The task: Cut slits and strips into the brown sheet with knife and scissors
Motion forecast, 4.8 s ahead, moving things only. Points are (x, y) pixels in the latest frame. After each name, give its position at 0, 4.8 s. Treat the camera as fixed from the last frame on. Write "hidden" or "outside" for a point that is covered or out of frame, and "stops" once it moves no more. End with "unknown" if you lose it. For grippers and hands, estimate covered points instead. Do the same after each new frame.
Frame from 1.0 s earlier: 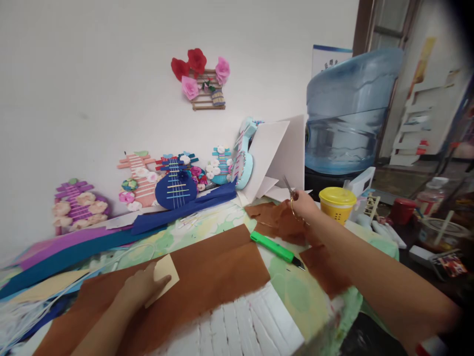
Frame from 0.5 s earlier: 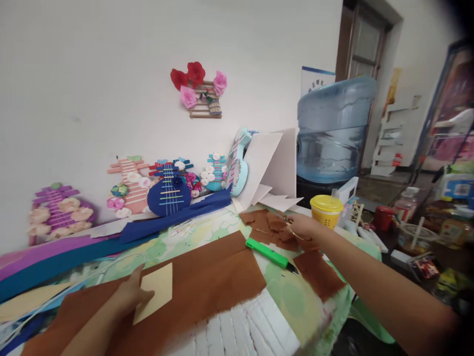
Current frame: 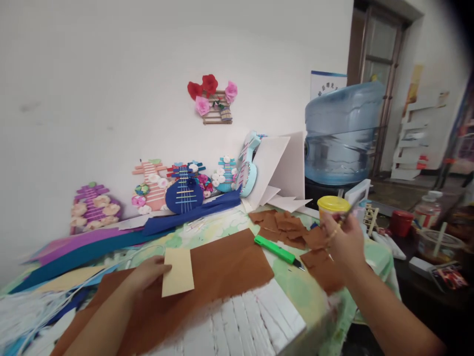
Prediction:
large brown sheet: (189, 293) (72, 354)

